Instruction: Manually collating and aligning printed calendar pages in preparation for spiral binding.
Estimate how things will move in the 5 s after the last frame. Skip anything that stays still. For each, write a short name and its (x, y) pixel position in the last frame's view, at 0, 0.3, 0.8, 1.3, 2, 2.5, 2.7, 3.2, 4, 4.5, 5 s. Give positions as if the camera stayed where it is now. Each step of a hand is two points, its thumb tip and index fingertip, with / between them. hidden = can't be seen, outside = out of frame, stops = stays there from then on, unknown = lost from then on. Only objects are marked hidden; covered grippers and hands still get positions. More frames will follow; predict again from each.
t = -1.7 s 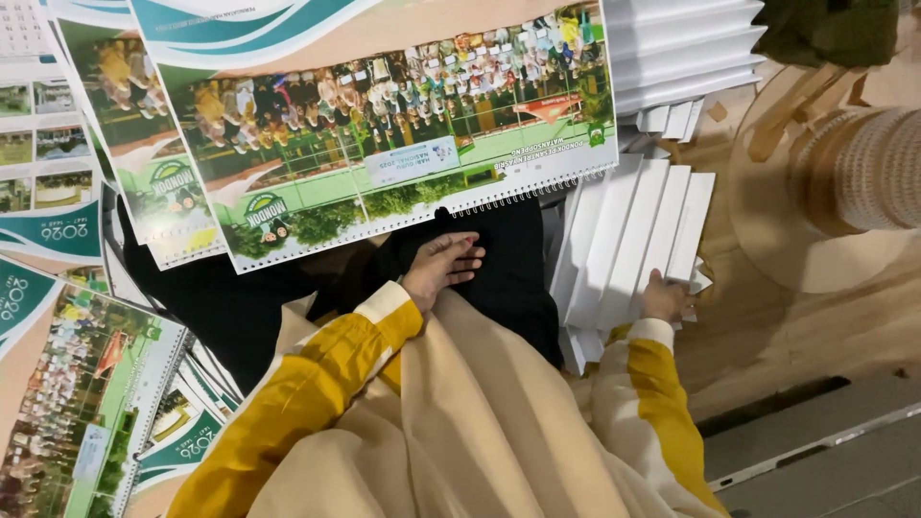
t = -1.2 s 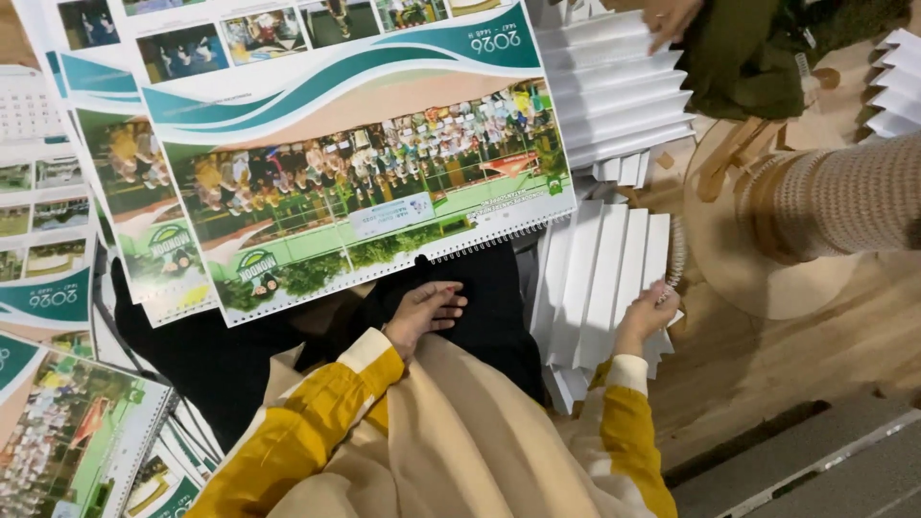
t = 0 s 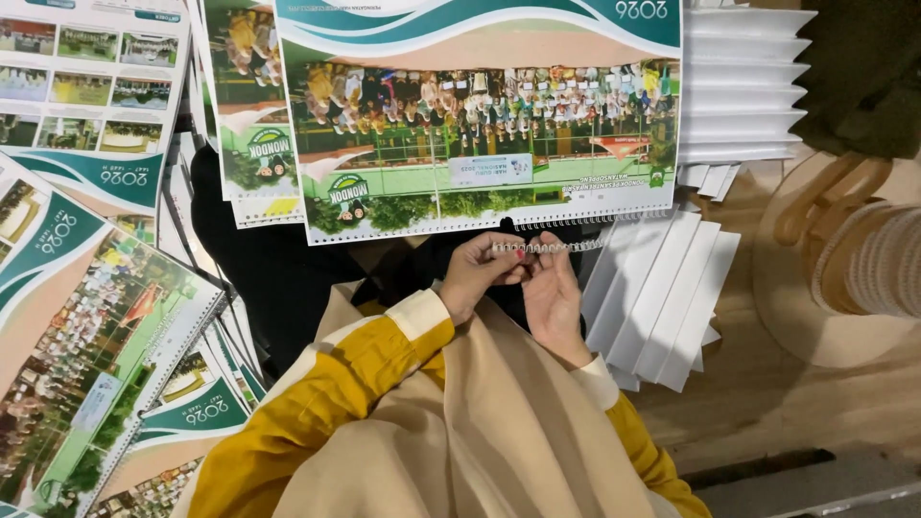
white wire binding coil: (547, 248) (523, 249) (503, 256) (489, 254) (532, 271) (506, 272) (499, 260) (511, 247) (479, 258) (424, 242) (408, 241)
left hand: (520, 254)/(519, 242) (473, 255)/(471, 240) (505, 275)/(496, 260) (457, 262)/(455, 247) (524, 280)/(522, 261) (500, 264)/(500, 248) (501, 252)/(490, 241) (514, 241)/(498, 230) (527, 262)/(509, 252) (380, 252)/(379, 244) (361, 241)/(351, 239)
right hand: (565, 248)/(549, 237) (558, 247)/(549, 237) (518, 256)/(497, 237) (537, 255)/(528, 269) (549, 237)/(539, 233) (541, 238)/(529, 236) (522, 242)/(528, 236) (515, 235)/(529, 218) (524, 246)/(520, 242) (469, 243)/(460, 239) (449, 231)/(457, 245)

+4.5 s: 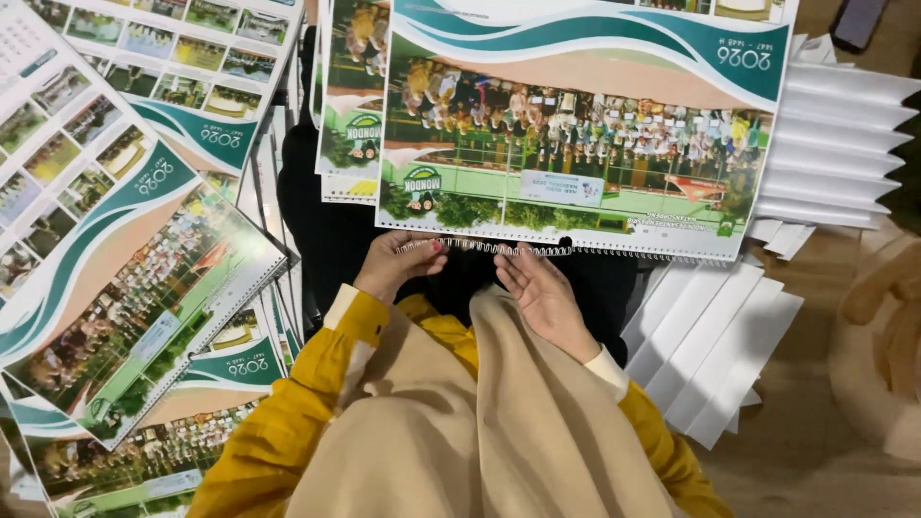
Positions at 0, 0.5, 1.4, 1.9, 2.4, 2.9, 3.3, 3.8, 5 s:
spiral-bound 2026 wall calendar: (580, 115) (578, 120) (583, 117) (580, 117) (577, 120) (587, 115) (587, 112) (608, 103) (592, 61)
white wire binding coil: (482, 246) (469, 242) (472, 239) (473, 242) (472, 239) (479, 243) (483, 246) (510, 254) (478, 260)
left hand: (439, 248)/(438, 240) (424, 234)/(414, 231) (426, 231)/(416, 228) (427, 232)/(421, 226) (430, 230)/(422, 228) (443, 233)/(433, 237) (442, 234)/(432, 234) (457, 252)/(449, 246) (458, 241)/(440, 244)
right hand: (526, 255)/(517, 249) (510, 240)/(515, 255) (507, 237)/(517, 253) (522, 235)/(523, 259) (528, 236)/(529, 254) (516, 237)/(526, 251) (527, 239)/(527, 254) (554, 234)/(561, 260) (640, 277)/(604, 262)

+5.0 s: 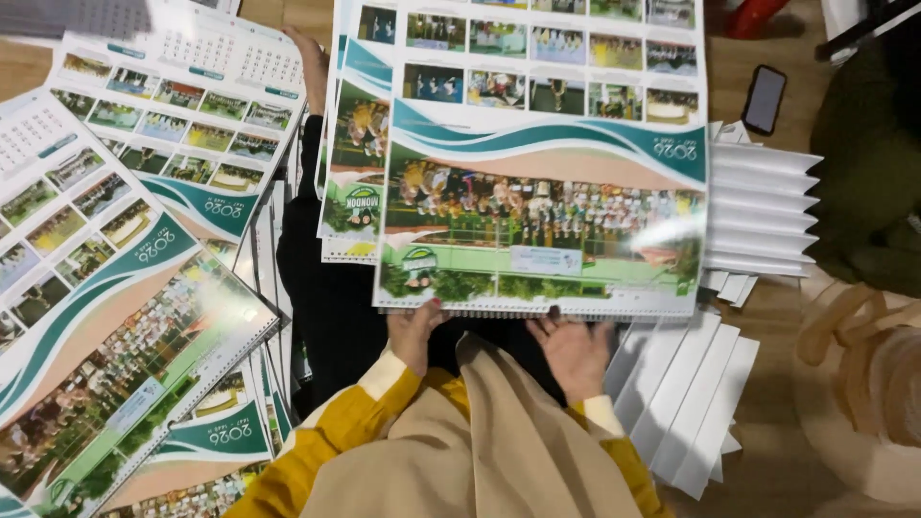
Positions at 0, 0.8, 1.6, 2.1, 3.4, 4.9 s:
spiral-bound 2026 wall calendar: (547, 144) (431, 94) (155, 220) (147, 287) (272, 282) (272, 282)
white wire binding coil: (460, 312) (224, 170) (58, 380) (49, 478) hidden hidden
set of loose punched calendar pages: (357, 144) (357, 144) (519, 114) (529, 113) (489, 128) (500, 142)
left hand: (442, 295)/(426, 300) (362, 236)/(335, 220) (197, 354)/(168, 373) (181, 431)/(142, 466) (589, 265)/(621, 235) (614, 270)/(620, 243)
right hand: (607, 322)/(574, 310) (495, 285)/(475, 275) (660, 278)/(664, 268) (668, 270)/(676, 265) (669, 269)/(682, 270) (655, 255)/(684, 241)

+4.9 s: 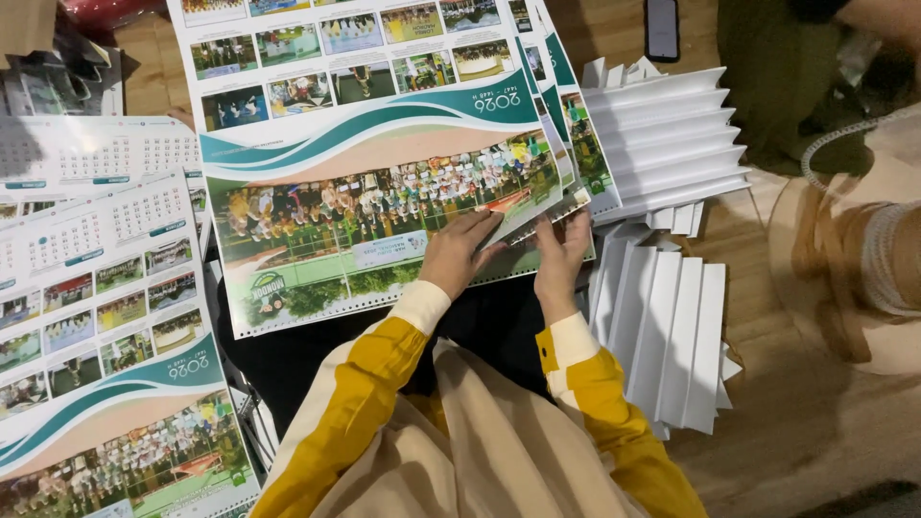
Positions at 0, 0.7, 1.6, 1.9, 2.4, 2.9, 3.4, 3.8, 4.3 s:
set of loose punched calendar pages: (371, 151) (370, 145) (368, 143) (365, 144) (332, 138) (357, 146) (346, 143) (349, 146) (313, 127)
left hand: (503, 245)/(502, 217) (475, 220)/(479, 201) (500, 244)/(505, 217) (491, 233)/(497, 211) (416, 188)/(417, 165) (473, 230)/(482, 207) (444, 214)/(465, 193) (458, 217)/(468, 208) (408, 186)/(418, 167)
right hand: (542, 218)/(567, 196) (550, 224)/(540, 246) (531, 224)/(527, 228) (535, 225)/(529, 224) (537, 231)/(532, 239) (538, 229)/(535, 244) (533, 234)/(530, 236) (532, 224)/(519, 206) (582, 253)/(590, 243)

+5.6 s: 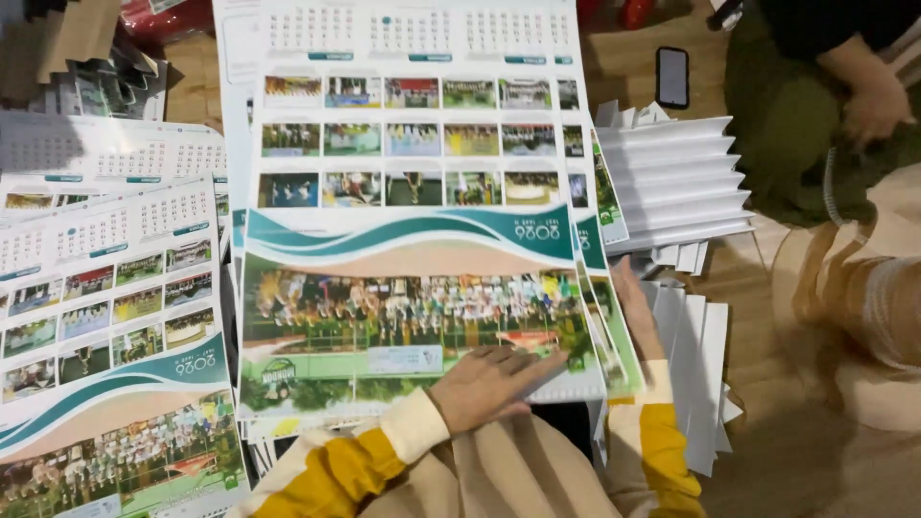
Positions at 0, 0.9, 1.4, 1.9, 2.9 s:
set of loose punched calendar pages: (417, 223) (436, 198) (512, 2) (500, 43) (432, 196)
left hand: (507, 382)/(553, 335) (300, 289)/(298, 284) (259, 72)/(165, 18) outside (312, 249)/(282, 223)
right hand: (627, 258)/(581, 260) (576, 244)/(588, 225) (692, 74)/(723, 48) (769, 16)/outside (588, 257)/(615, 230)

